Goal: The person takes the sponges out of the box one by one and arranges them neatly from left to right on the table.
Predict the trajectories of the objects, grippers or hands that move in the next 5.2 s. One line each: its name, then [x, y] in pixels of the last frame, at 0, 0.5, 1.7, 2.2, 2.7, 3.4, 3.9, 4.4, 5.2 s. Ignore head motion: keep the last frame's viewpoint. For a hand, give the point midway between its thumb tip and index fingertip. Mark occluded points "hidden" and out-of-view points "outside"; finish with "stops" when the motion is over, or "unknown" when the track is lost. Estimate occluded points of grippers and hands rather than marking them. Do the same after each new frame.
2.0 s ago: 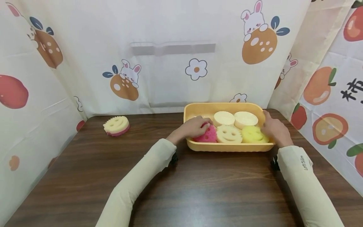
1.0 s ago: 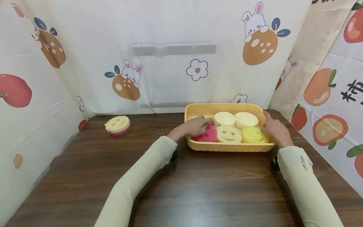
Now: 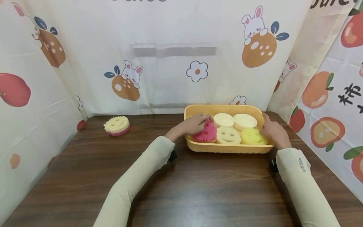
pink smiley sponge: [206, 132] [204, 128] [197, 122] [195, 120] [193, 118] [188, 116] [181, 116] [174, 115] [163, 120]
left hand: [210, 123] [208, 118] [199, 111] [196, 109] [194, 108] [189, 105] [181, 104] [172, 104] [160, 109]

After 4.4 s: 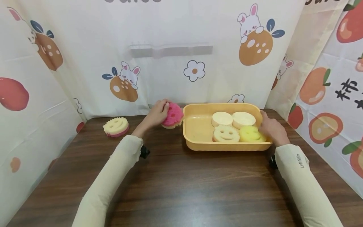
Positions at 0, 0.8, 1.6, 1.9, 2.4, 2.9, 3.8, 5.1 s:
pink smiley sponge: [172, 115] [162, 121] [152, 123] [150, 124] [148, 127] stops
left hand: [170, 104] [158, 109] [147, 112] [145, 113] [141, 117] [139, 117] [140, 118] [140, 114]

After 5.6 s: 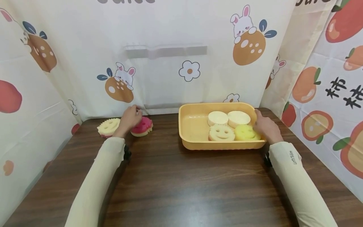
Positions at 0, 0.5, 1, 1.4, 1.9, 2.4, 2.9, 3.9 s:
left hand: [140, 110] [147, 107] [155, 105] [162, 103] [171, 98] [182, 96] [189, 94] [198, 94]

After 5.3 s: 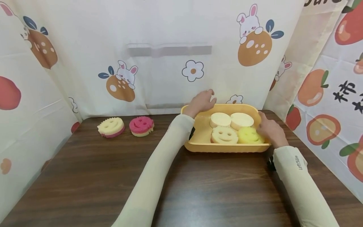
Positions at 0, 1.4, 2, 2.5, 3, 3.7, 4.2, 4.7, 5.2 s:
left hand: [215, 96] [218, 105] [218, 107] [219, 109] [220, 112] [221, 116] stops

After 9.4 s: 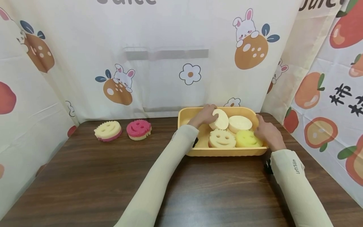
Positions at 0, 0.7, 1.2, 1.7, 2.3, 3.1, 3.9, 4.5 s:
plain cream round sponge: [220, 119] [219, 117] [219, 115] [217, 112] [214, 111] [210, 109] [210, 105] [205, 102]
left hand: [218, 111] [218, 109] [217, 107] [214, 103] [212, 101] [209, 98] [208, 95] [204, 92]

